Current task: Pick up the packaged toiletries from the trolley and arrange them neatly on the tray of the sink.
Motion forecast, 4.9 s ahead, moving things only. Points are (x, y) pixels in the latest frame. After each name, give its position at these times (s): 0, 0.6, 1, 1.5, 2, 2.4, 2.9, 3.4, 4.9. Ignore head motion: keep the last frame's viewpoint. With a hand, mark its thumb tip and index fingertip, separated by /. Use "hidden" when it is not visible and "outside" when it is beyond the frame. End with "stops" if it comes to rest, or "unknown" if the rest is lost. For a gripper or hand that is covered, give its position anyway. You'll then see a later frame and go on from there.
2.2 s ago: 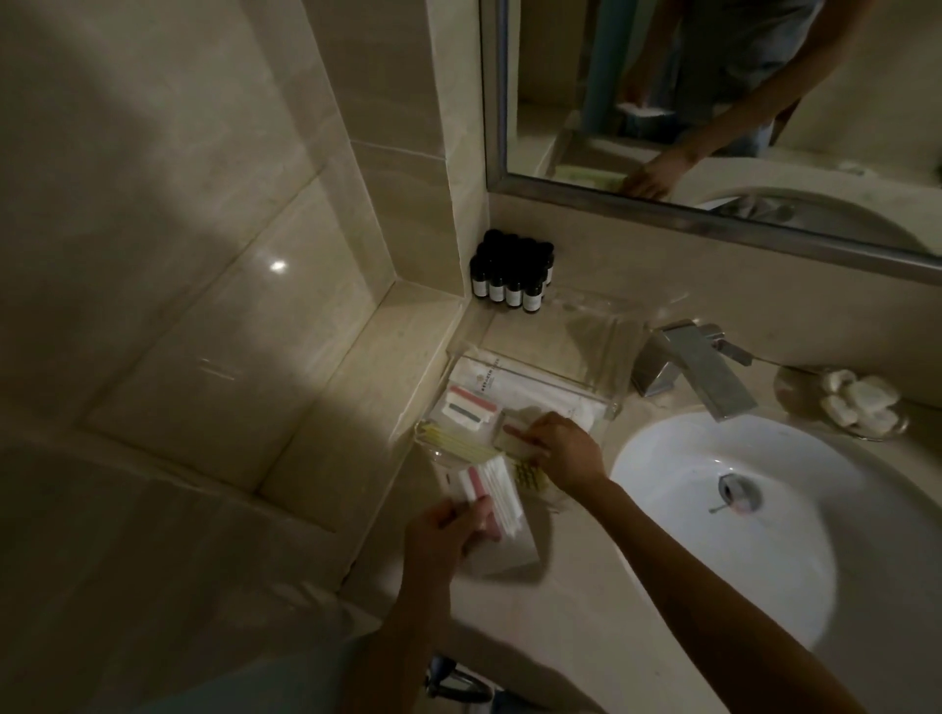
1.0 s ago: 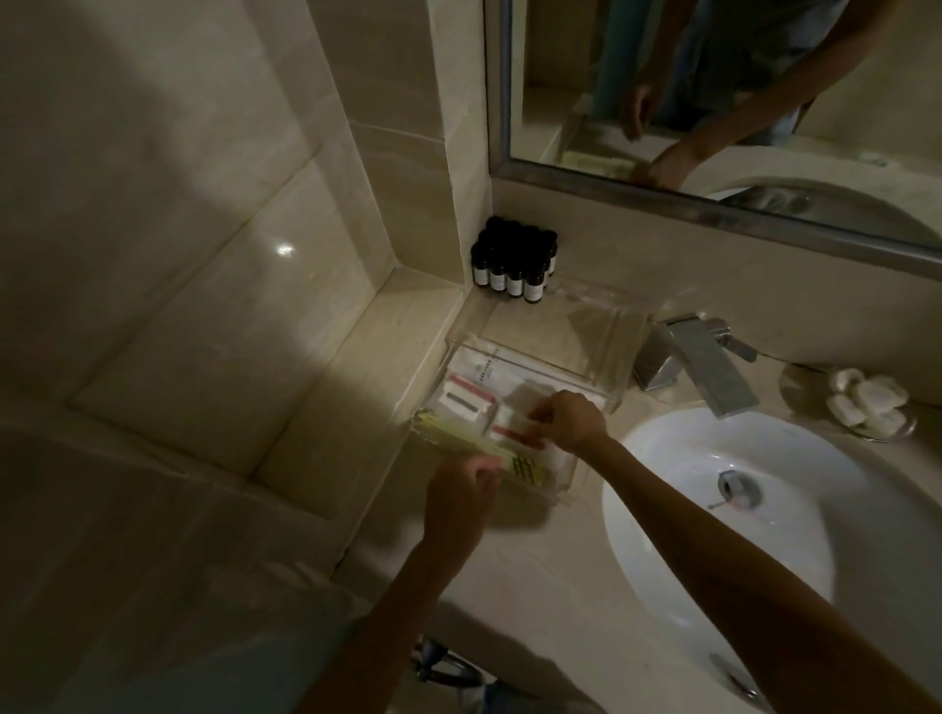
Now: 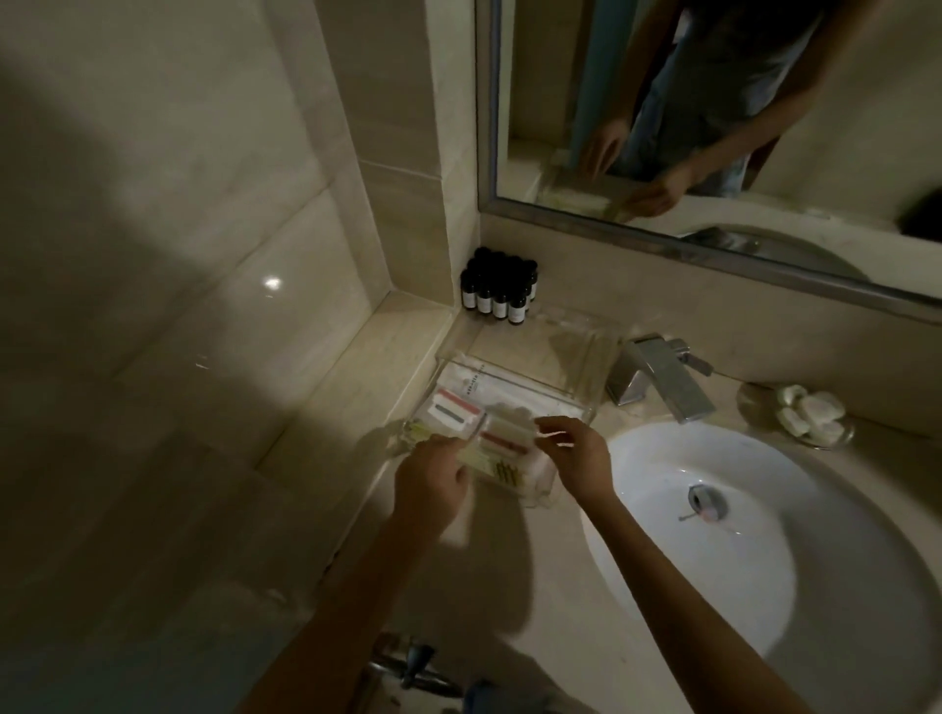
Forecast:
left hand: (464, 463)/(466, 449) (328, 597)/(332, 572) outside outside outside unknown
right hand: (539, 441)/(535, 427) (409, 567)/(399, 557) (329, 705)/(313, 691) outside outside unknown

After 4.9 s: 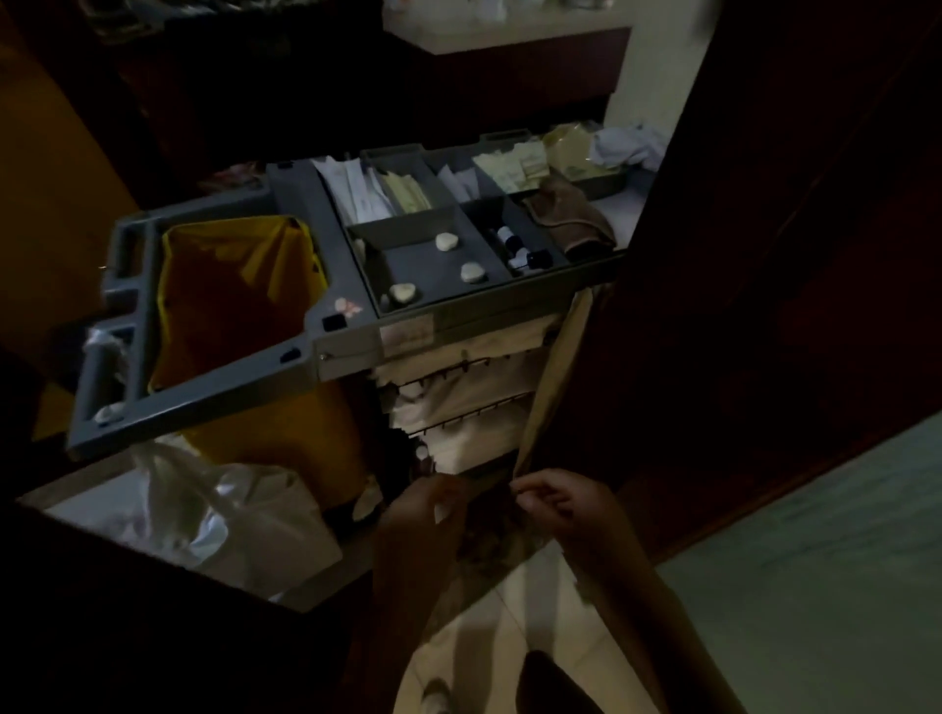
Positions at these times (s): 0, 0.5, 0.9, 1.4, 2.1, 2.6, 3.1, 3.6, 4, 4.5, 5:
translucent razor kit packet: (459, 184) (459, 184) (459, 184) (459, 184) (459, 184) (451, 174) (449, 152) (414, 183) (415, 176) (415, 176) (470, 172)
translucent razor kit packet: hidden hidden hidden hidden hidden hidden hidden (450, 170) (449, 185) (470, 146) (496, 159)
left hand: (454, 501)/(461, 488) (496, 329)/(502, 316) (502, 271)/(509, 254) (482, 212)/(486, 195) (462, 200)/(464, 187) (444, 195)/(446, 176) (434, 172)/(425, 167) (419, 181)/(419, 187) (417, 178)/(418, 177) (410, 175)/(413, 178) (463, 180)/(471, 165)
right hand: (521, 495)/(509, 487) (520, 320)/(512, 312) (523, 246)/(518, 242) (514, 227)/(510, 226) (493, 188)/(491, 189) (453, 202)/(458, 187) (446, 169)/(446, 171) (451, 183)/(455, 176) (457, 203)/(459, 186) (459, 156)/(471, 164) (493, 167)/(484, 172)

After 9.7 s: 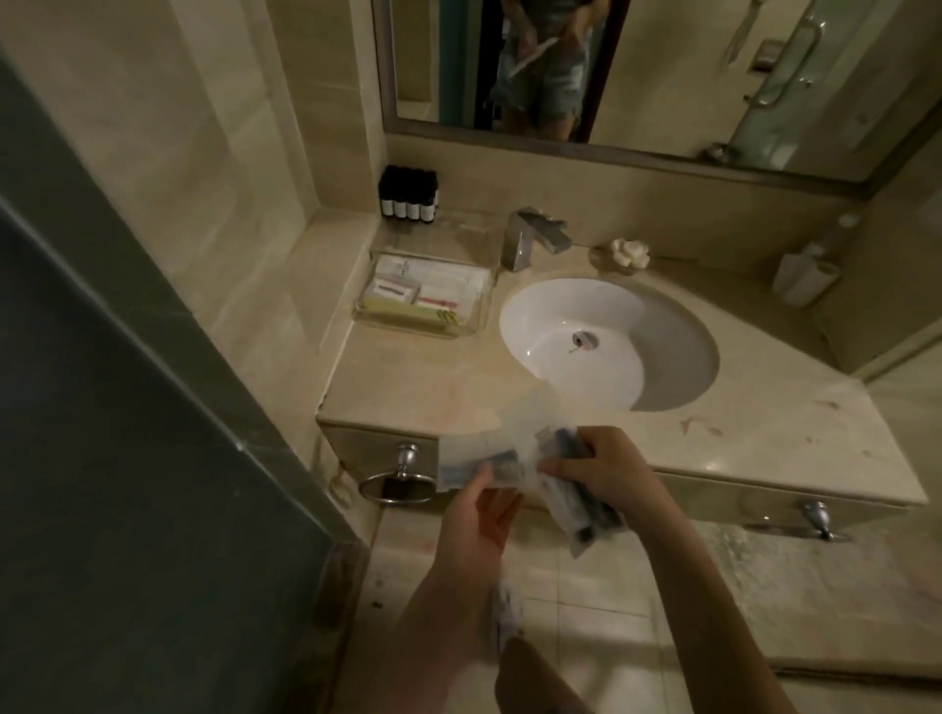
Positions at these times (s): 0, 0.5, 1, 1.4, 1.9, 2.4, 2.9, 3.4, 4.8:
translucent razor kit packet: (486, 465) (456, 305) (421, 275) (399, 269) (396, 282) (405, 295) (411, 282) (397, 277) (399, 282)
translucent razor kit packet: (562, 468) (534, 290) (475, 279) (444, 279) (437, 287) (440, 294) (469, 280) (450, 286) (448, 293)
left hand: (494, 470)/(510, 463) (464, 301)/(466, 299) (443, 280)/(444, 274) (401, 289)/(399, 278) (385, 294)/(379, 279) (401, 300)/(398, 280) (405, 273)/(388, 255) (417, 285)/(417, 280) (425, 291)/(426, 281)
right hand: (538, 462)/(551, 460) (509, 286)/(514, 278) (460, 276)/(466, 278) (427, 274)/(436, 276) (420, 282)/(429, 284) (422, 285)/(433, 287) (461, 272)/(460, 268) (458, 288)/(451, 282) (461, 302)/(452, 294)

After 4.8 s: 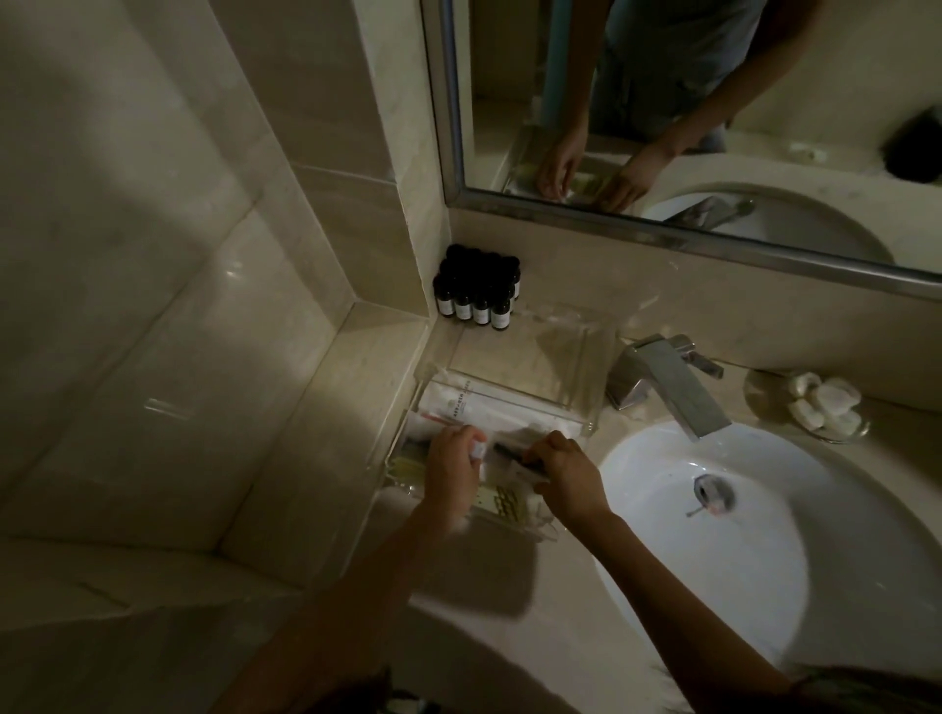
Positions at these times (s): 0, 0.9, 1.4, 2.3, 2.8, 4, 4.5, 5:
translucent razor kit packet: (446, 440) (443, 461) (443, 461) hidden hidden hidden hidden hidden
left hand: (480, 456)/(484, 439) (487, 563)/(480, 525) (456, 662)/(447, 620) unknown
right hand: (532, 478)/(521, 459) (556, 540)/(557, 523) (529, 611)/(527, 594) unknown

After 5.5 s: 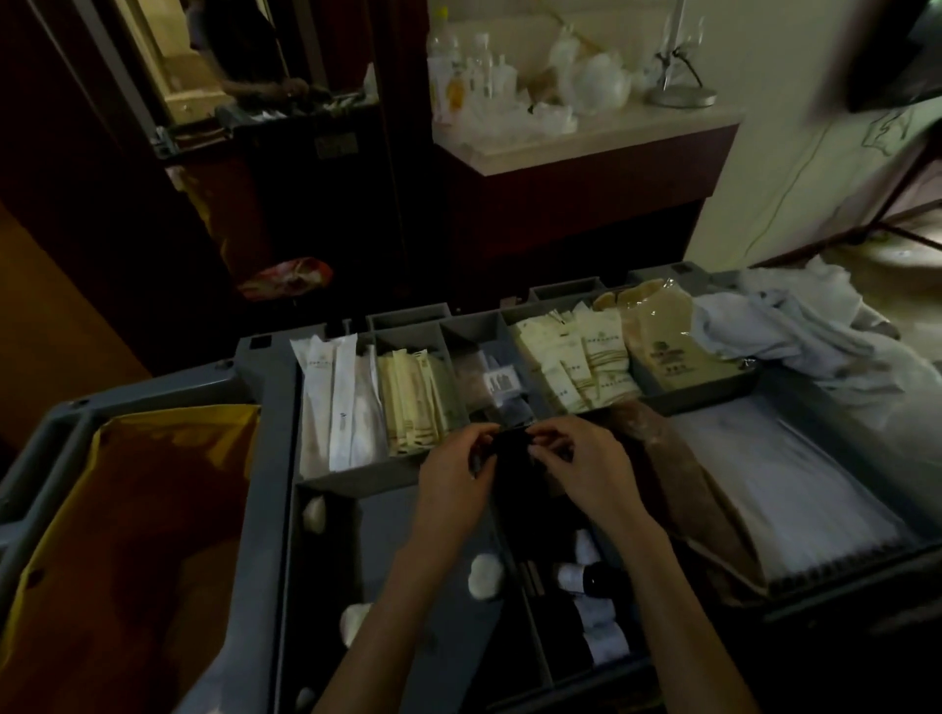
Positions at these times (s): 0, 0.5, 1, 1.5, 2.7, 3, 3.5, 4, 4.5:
cream sachet with logo: (561, 368) (561, 368) (560, 368) (498, 367) (502, 376) (496, 370) (499, 376) (538, 423) (669, 687)
cream sachet with logo: hidden hidden hidden (544, 339) (553, 349) (561, 354) (562, 373) (596, 430) outside
left hand: (494, 454)/(500, 427) (518, 400)/(522, 381) (517, 391)/(510, 363) (506, 378)/(506, 371) (501, 376)/(501, 372) (496, 372)/(496, 366) (501, 377)/(500, 378) (552, 428)/(553, 418) outside
right hand: (530, 445)/(530, 433) (563, 373)/(567, 348) (563, 359)/(575, 359) (549, 340)/(539, 347) (559, 361)/(567, 362) (562, 353)/(568, 344) (558, 369)/(562, 357) (582, 430)/(591, 413) outside

